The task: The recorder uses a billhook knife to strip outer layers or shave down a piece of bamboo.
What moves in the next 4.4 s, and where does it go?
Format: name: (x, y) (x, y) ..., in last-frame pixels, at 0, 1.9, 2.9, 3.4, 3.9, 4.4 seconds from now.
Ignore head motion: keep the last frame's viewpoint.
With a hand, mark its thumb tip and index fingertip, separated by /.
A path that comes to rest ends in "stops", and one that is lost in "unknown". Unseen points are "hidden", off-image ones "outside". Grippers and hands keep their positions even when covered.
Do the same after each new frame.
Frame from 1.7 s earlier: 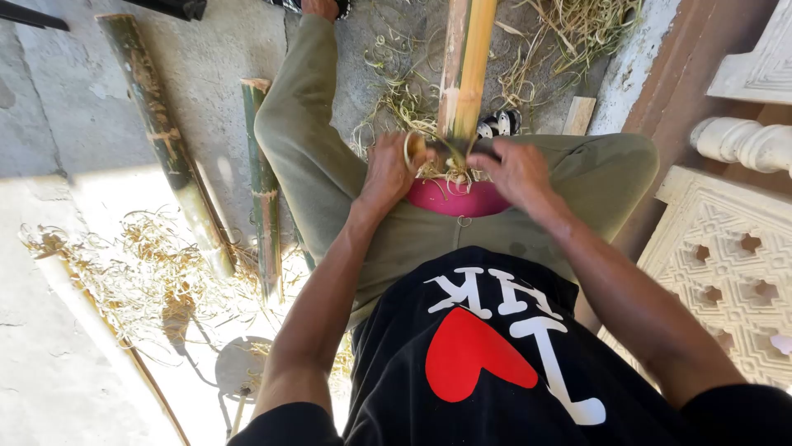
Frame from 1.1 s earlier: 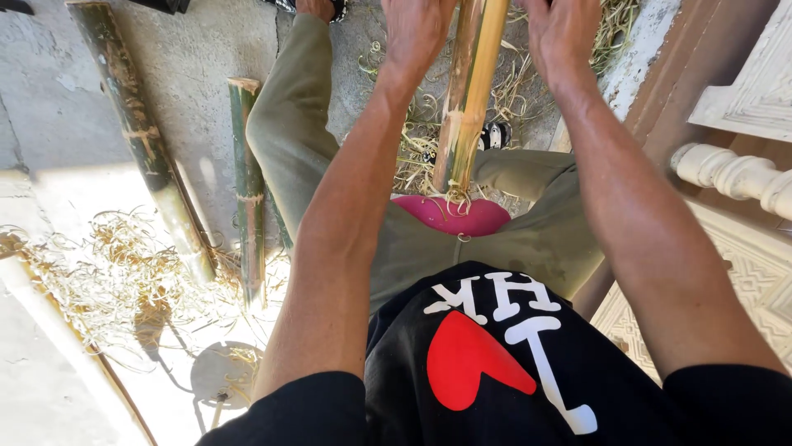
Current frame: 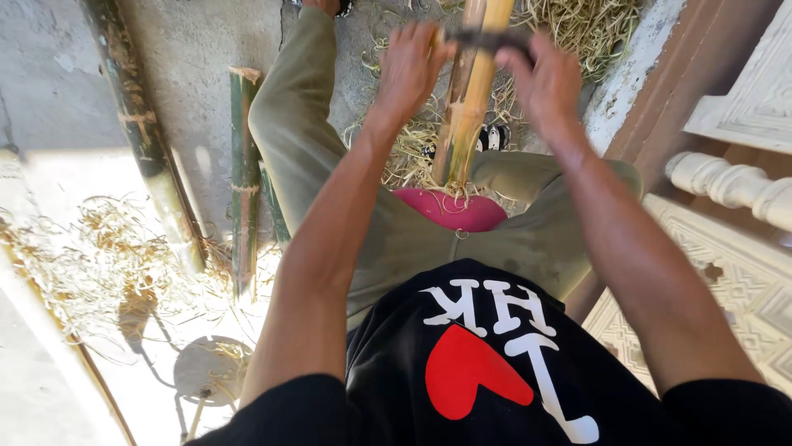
curved billhook knife: (478, 40) hidden (465, 97) (456, 146) (452, 147) (470, 111)
right hand: (498, 54)/(519, 62) outside/(537, 6) (486, 114)/(503, 121) (478, 163)/(494, 170) (474, 158)/(495, 162) (486, 120)/(497, 126)

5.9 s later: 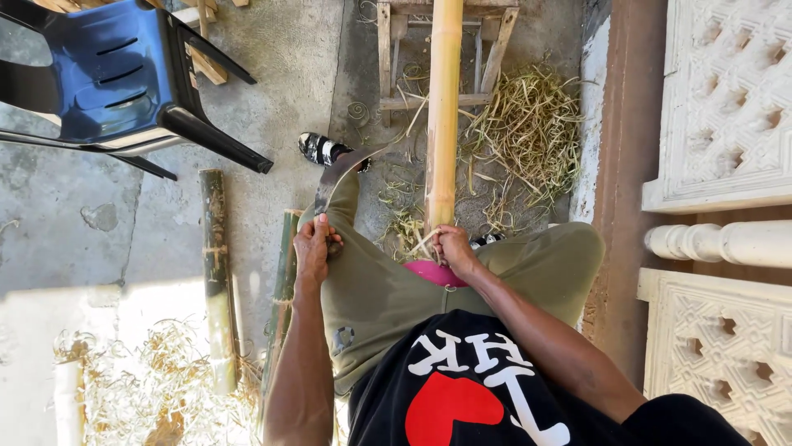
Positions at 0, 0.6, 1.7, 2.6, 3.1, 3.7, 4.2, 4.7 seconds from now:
curved billhook knife: (334, 176) (322, 171) (310, 155) (445, 152) (450, 157) (456, 163) (452, 159) (452, 174)
shaved pale bamboo pole: (444, 105) (444, 105) (447, 140) (452, 158) stops
bunch of bamboo shavings: (428, 242) (488, 230) hidden hidden hidden hidden hidden hidden
left hand: (323, 214)/(328, 223) (317, 208)/(324, 219) (308, 201)/(319, 209) (404, 173)/(397, 178) unknown
right hand: (441, 240)/(436, 241) (509, 211)/(529, 204) (434, 234)/(444, 218) (517, 153)/(525, 144) (475, 123)/(483, 121) (469, 166)/(491, 172) (467, 166)/(480, 171) (472, 133)/(486, 132)

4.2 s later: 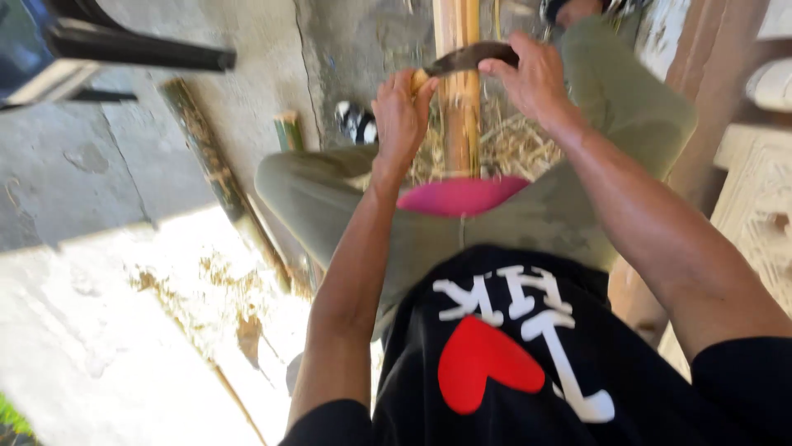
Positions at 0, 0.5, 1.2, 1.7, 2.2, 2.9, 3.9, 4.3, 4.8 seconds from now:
curved billhook knife: (460, 58) (462, 84) (465, 117) (459, 38) (445, 4) (459, 146) outside (469, 69) (464, 161)
right hand: (483, 67)/(503, 67) outside (481, 122)/(507, 123) (480, 43)/(494, 37) (474, 7)/(485, 8) (479, 151)/(499, 154) unknown

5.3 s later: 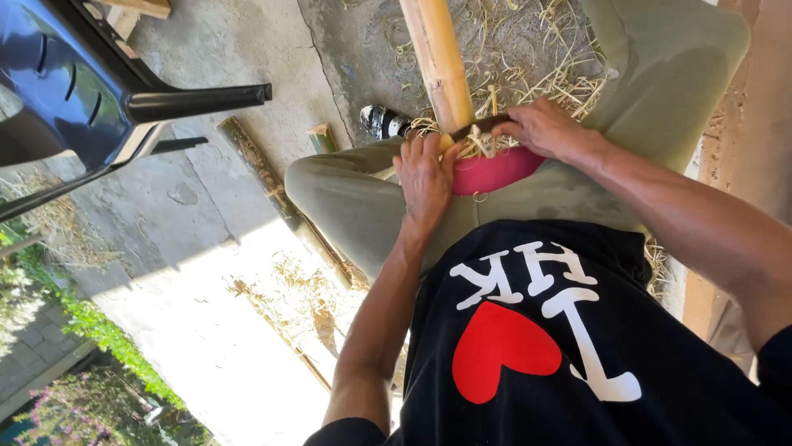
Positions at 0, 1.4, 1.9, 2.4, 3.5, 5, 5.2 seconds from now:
curved billhook knife: (473, 129) (420, 14) hidden hidden outside (447, 92) (446, 95)
left hand: (458, 146)/(439, 133) (411, 35)/(390, 22) unknown
right hand: (494, 122)/(505, 124) (459, 12)/(491, 4) (459, 5)/(483, 5) outside outside (450, 61)/(477, 44) (463, 81)/(491, 74)

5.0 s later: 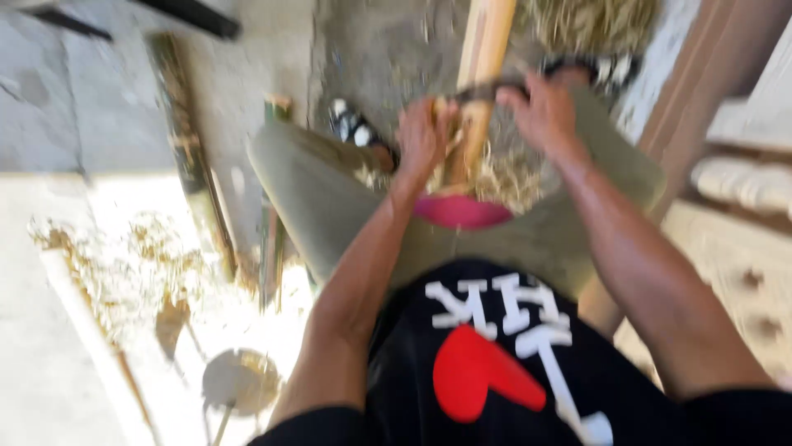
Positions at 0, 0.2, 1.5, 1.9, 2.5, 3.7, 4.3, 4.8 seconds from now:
curved billhook knife: (476, 93) (472, 96) (473, 105) (478, 85) (485, 76) (280, 60) (274, 53) (260, 53)
long curled bamboo shaving strips: hidden (454, 173) (454, 173) (454, 173) (454, 173) (463, 165) (498, 181) (497, 195)
left hand: (448, 114)/(433, 103) (446, 100)/(433, 93) (448, 121)/(434, 114) (456, 97)/(439, 92) (465, 93)/(447, 82) (314, 109)/(293, 119) (306, 107)/(288, 117) (298, 107)/(279, 118)
right hand: (495, 65)/(520, 63) (494, 91)/(516, 96) (492, 112)/(515, 116) (494, 90)/(515, 94) (498, 90)/(518, 93) (469, 151)/(461, 156) (496, 167)/(503, 165) (503, 184)/(505, 184)

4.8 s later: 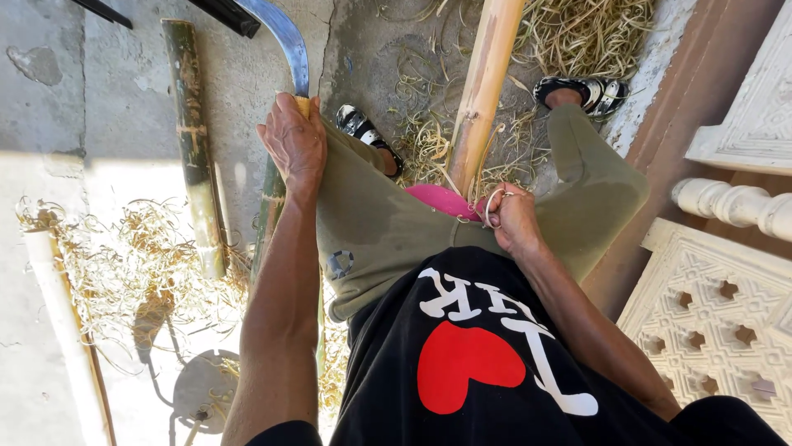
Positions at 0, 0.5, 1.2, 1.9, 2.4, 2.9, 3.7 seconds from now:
curved billhook knife: (291, 45) (299, 53) (311, 2) outside outside (461, 28) (473, 110)
shaved pale bamboo pole: (486, 84) (486, 84) (485, 38) (494, 23) stops
long curled bamboo shaving strips: (491, 206) (498, 176) hidden hidden hidden hidden hidden
left hand: (316, 100)/(297, 107) (318, 95)/(300, 104) (334, 67)/(312, 72) (342, 59)/(317, 62) (404, 10)/(392, 15) unknown
right hand: (496, 202)/(498, 201) (514, 143)/(514, 129) (450, 105)/(486, 94) (453, 105)/(474, 95) (639, 28)/(639, 36) outside (490, 118)/(498, 124)

